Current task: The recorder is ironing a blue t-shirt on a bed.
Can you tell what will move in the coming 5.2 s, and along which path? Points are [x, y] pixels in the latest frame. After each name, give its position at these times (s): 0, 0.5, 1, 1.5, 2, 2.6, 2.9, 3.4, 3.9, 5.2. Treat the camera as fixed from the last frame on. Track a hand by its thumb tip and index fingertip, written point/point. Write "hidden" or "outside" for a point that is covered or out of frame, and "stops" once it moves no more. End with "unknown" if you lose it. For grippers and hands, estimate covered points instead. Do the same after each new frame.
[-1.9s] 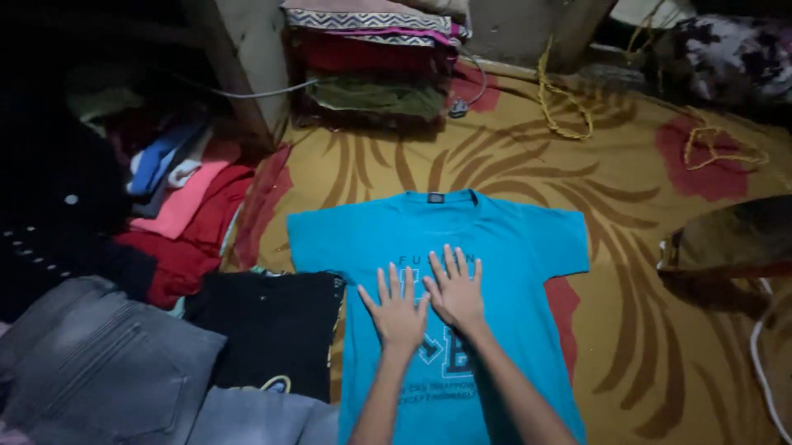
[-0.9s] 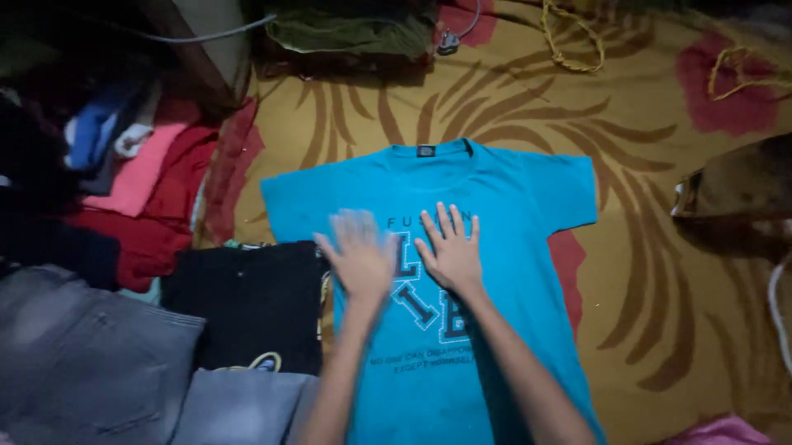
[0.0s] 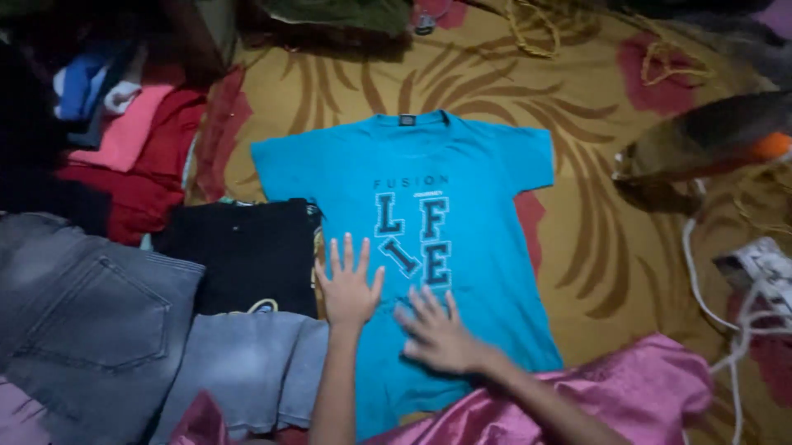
left hand: [379, 272]/[363, 242] [397, 314]/[379, 283] [402, 323]/[393, 290] [418, 342]/[405, 308] [411, 391]/[416, 362] [419, 379]/[405, 370] [423, 360]/[406, 320] [414, 361]/[393, 321] [416, 303]/[390, 267] [414, 274]/[383, 246]
right hand: [407, 348]/[400, 309] [420, 359]/[419, 323] [436, 392]/[437, 349] [438, 377]/[440, 369] [452, 373]/[445, 361] [464, 373]/[462, 354] [456, 340]/[468, 306] [430, 305]/[437, 273] [477, 281]/[492, 252] [476, 282]/[491, 253]

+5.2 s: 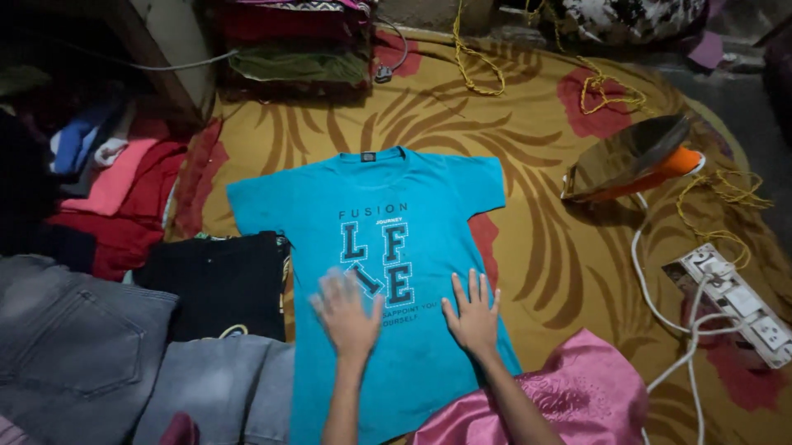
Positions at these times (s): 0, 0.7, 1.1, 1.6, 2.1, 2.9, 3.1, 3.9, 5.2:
grey-blue jeans: [148, 368] [148, 368] [148, 368] [157, 376] [160, 392] [129, 291] stops
left hand: [381, 297]/[350, 273] [357, 323]/[337, 298] [326, 316]/[311, 294] [330, 333]/[320, 314] [278, 387]/[264, 329] [299, 344]/[289, 314] [303, 363]/[306, 321] [318, 353]/[304, 311] [388, 293]/[374, 261]
right hand: [443, 302]/[456, 273] [442, 298]/[455, 270] [443, 300]/[456, 273] [447, 302]/[458, 274] [407, 330]/[410, 301] [316, 414]/[313, 374] outside/[312, 430] [356, 394]/[359, 372] [390, 336]/[405, 302]

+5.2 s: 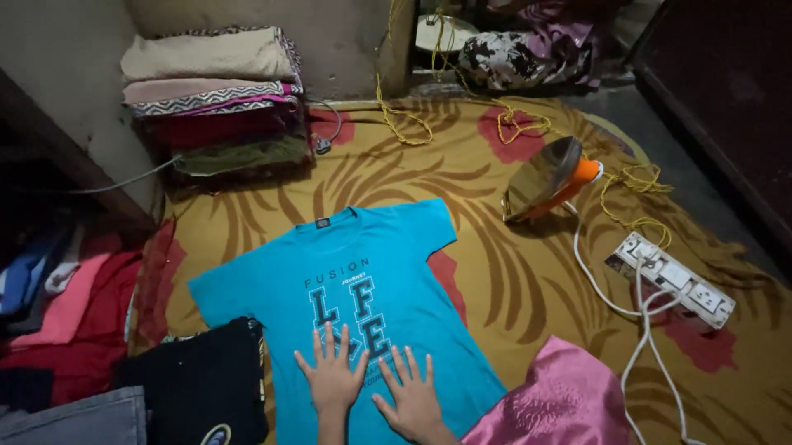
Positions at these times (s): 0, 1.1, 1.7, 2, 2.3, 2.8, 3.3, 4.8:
left hand: [364, 352]/[343, 323] [380, 350]/[364, 327] [378, 376]/[354, 352] [378, 377]/[353, 353] [376, 377]/[351, 354] [378, 379]/[351, 354] stops
right hand: [374, 397]/[381, 358] [392, 382]/[397, 355] [392, 348]/[393, 319] [405, 308]/[412, 280] [415, 379]/[411, 344] [431, 293]/[441, 269] [384, 300]/[382, 274] [378, 347]/[370, 321]

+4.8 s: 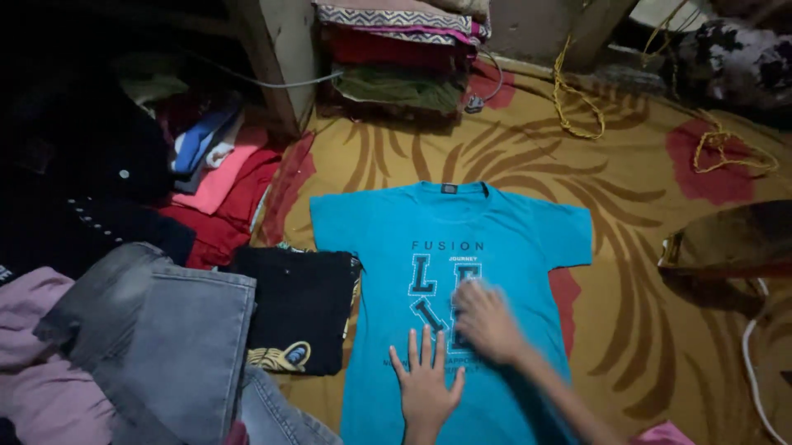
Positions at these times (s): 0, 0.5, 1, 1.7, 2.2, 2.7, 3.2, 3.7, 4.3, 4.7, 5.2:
left hand: [461, 369]/[439, 333] [460, 364]/[427, 332] [463, 367]/[433, 333] [460, 364]/[431, 339] [455, 364]/[428, 335] [446, 389]/[413, 359] [416, 389]/[385, 368] [392, 386]/[367, 363] [472, 399]/[447, 367] [466, 400]/[439, 367] [522, 371]/[506, 338]
right hand: [464, 330]/[462, 301] [456, 302]/[454, 273] [416, 314]/[415, 292] [448, 334]/[453, 297] [447, 337]/[451, 300] [460, 361]/[455, 323] [464, 362]/[457, 324] [462, 359]/[456, 323] [462, 360]/[457, 322] [718, 272]/[745, 265] [780, 247]/outside

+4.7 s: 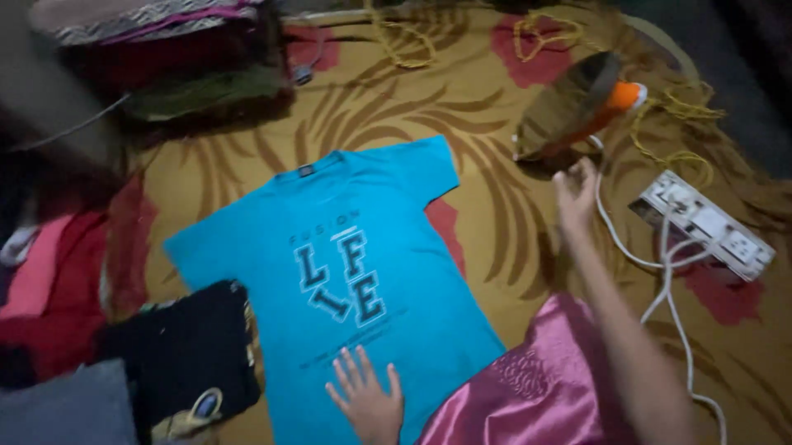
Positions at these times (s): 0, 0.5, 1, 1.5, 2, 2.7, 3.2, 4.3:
orange and white iron: [575, 109] [575, 109] [565, 142] [531, 172] [451, 292] [419, 274] [421, 280] [429, 283]
left hand: [390, 365]/[357, 346] [435, 318]/[413, 295] [465, 312]/[446, 285] [458, 307]/[440, 284] [375, 355]/[350, 343] [366, 362]/[340, 350] [412, 387]/[364, 359] [441, 419]/[380, 358]
right hand: [560, 176]/[577, 163] [601, 139]/[645, 110] [579, 162]/[583, 164] [532, 152]/[540, 148] [448, 263]/[449, 252] [426, 262]/[431, 240] [425, 266]/[444, 233] [431, 266]/[445, 233]

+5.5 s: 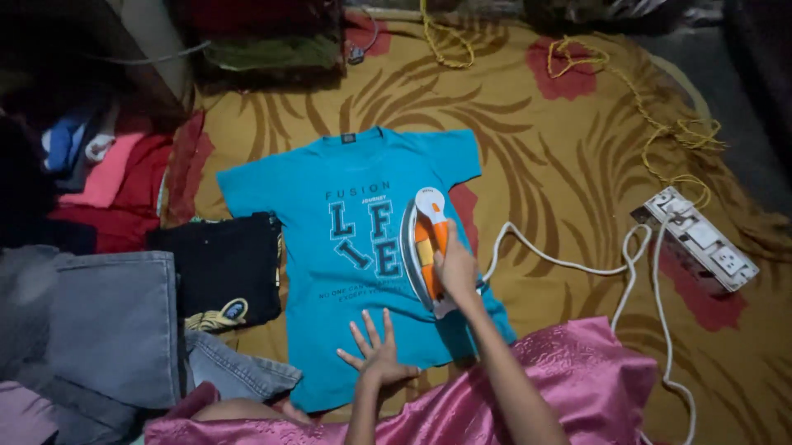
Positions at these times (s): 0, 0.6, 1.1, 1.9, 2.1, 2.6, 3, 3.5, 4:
orange and white iron: [429, 252] [426, 224] [423, 204] stops
left hand: [422, 377]/[381, 310] [416, 374]/[387, 332] [421, 398]/[398, 361] [435, 368]/[425, 349] [411, 363]/[406, 355] [418, 344]/[400, 323] [438, 307]/[418, 276] [445, 325]/[431, 293] [429, 326]/[419, 293]
right hand: [437, 252]/[454, 217] [433, 222]/[450, 191] [430, 200]/[445, 169] [427, 201]/[441, 169] stops

